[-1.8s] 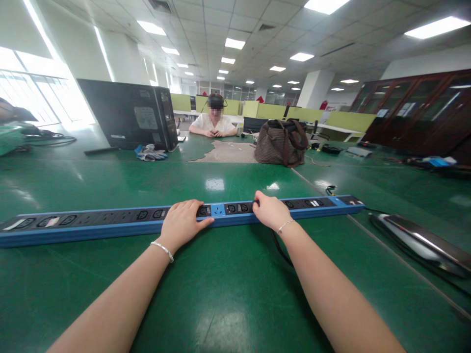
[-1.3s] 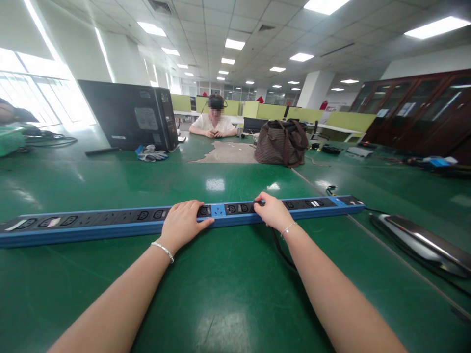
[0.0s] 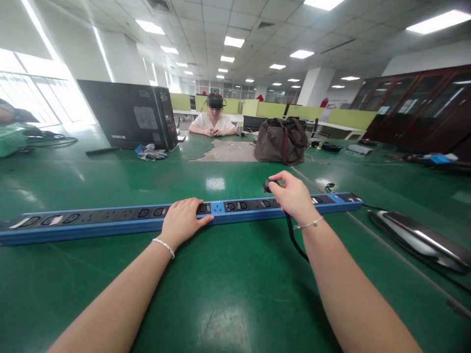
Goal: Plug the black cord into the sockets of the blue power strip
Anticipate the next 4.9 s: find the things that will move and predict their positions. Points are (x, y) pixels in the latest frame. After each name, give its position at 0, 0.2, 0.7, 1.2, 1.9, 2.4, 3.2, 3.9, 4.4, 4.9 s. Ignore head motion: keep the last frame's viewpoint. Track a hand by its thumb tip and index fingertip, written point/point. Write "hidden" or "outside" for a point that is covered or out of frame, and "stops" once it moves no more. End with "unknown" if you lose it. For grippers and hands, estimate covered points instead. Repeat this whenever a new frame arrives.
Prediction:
black power cord plug: (269, 185) (261, 190) (224, 202) (219, 202) (214, 205) (221, 203) (218, 206) stops
right hand: (270, 184)/(270, 182) (261, 189)/(259, 189) (226, 198)/(225, 200) (220, 200)/(220, 200) (214, 201)/(216, 199) (221, 200)/(221, 201) (216, 203)/(217, 202) (220, 200)/(216, 203) (229, 205)/(222, 200) (215, 210)/(212, 200)

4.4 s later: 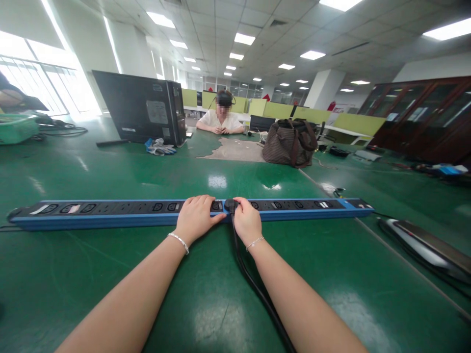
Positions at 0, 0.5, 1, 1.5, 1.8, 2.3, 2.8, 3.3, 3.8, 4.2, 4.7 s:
black power cord plug: (230, 205) (229, 204) (230, 205) (230, 204) (245, 194) (226, 204) (197, 202) (181, 203) (185, 203) (188, 204) (189, 204)
left hand: (224, 214)/(216, 201) (223, 214)/(216, 201) (204, 220)/(201, 197) (193, 216)/(185, 199) (193, 217)/(184, 199) (212, 197)/(204, 198) (198, 196)/(191, 196) (185, 197)/(180, 200) (190, 199)/(184, 202) stops
right hand: (241, 204)/(234, 199) (228, 209)/(224, 198) (228, 208)/(226, 198) (230, 206)/(227, 197) (242, 196)/(242, 186) (224, 208)/(228, 199) (232, 208)/(229, 198) (235, 206)/(233, 203) stops

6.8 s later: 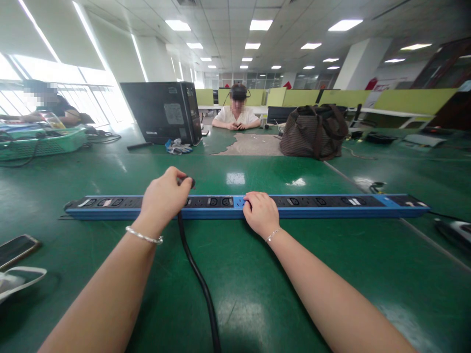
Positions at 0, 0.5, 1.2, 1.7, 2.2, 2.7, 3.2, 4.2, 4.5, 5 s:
black power cord plug: (187, 182) (163, 177) (122, 197) (124, 197) (126, 200) (126, 199) (127, 199) (101, 173) (156, 187) (193, 197)
left hand: (191, 181)/(184, 181) (163, 172)/(159, 173) (127, 192)/(114, 199) (129, 193)/(118, 199) (132, 196)/(120, 200) (132, 196)/(121, 201) (132, 197)/(121, 201) (99, 171)/(90, 181) (159, 184)/(152, 199) (195, 194)/(189, 202)

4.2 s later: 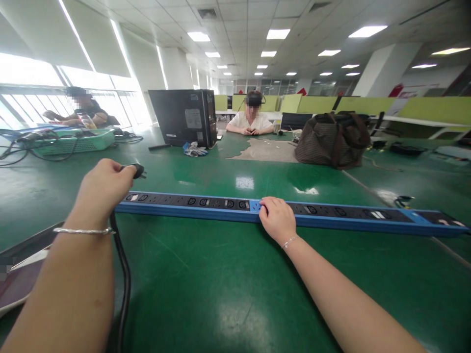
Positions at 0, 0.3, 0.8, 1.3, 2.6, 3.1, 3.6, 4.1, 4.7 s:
black power cord plug: (136, 171) (181, 186) (212, 198) (213, 198) (217, 200) (210, 186) (223, 189) (254, 197) (260, 202)
left hand: (136, 169)/(126, 177) (184, 183)/(177, 197) (215, 195)/(208, 202) (216, 195)/(207, 200) (222, 199)/(211, 206) (216, 185)/(204, 199) (223, 190)/(215, 206) (258, 212)/(254, 213) (239, 215)/(234, 197)
right hand: (264, 207)/(260, 206) (264, 207)/(260, 205) (263, 207)/(260, 205) (263, 206)/(260, 205) (265, 206)/(260, 205) (264, 207)/(260, 205) (264, 207)/(260, 205) (252, 201)/(251, 190) (262, 201)/(257, 195)

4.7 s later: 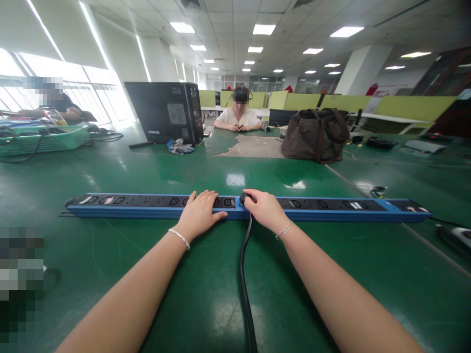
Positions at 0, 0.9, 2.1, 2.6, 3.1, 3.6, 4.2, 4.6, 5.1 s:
black power cord plug: (246, 199) (242, 201) (243, 202) (272, 182) (288, 197) (287, 198) (285, 198) stops
right hand: (247, 198)/(242, 192) (241, 200)/(238, 199) (238, 201)/(235, 195) (272, 183)/(265, 177) (289, 194)/(288, 197) (287, 195)/(285, 196) (285, 197)/(283, 197) (288, 198)/(285, 198) (283, 200)/(283, 198)

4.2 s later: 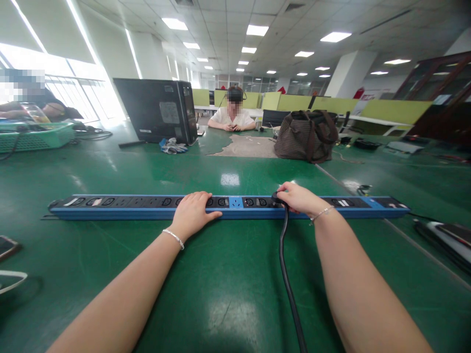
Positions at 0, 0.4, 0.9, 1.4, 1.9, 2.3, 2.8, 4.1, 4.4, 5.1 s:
black power cord plug: (277, 197) (278, 198) (276, 199) (277, 199) (278, 200) (279, 200) (280, 198) hidden hidden (330, 200)

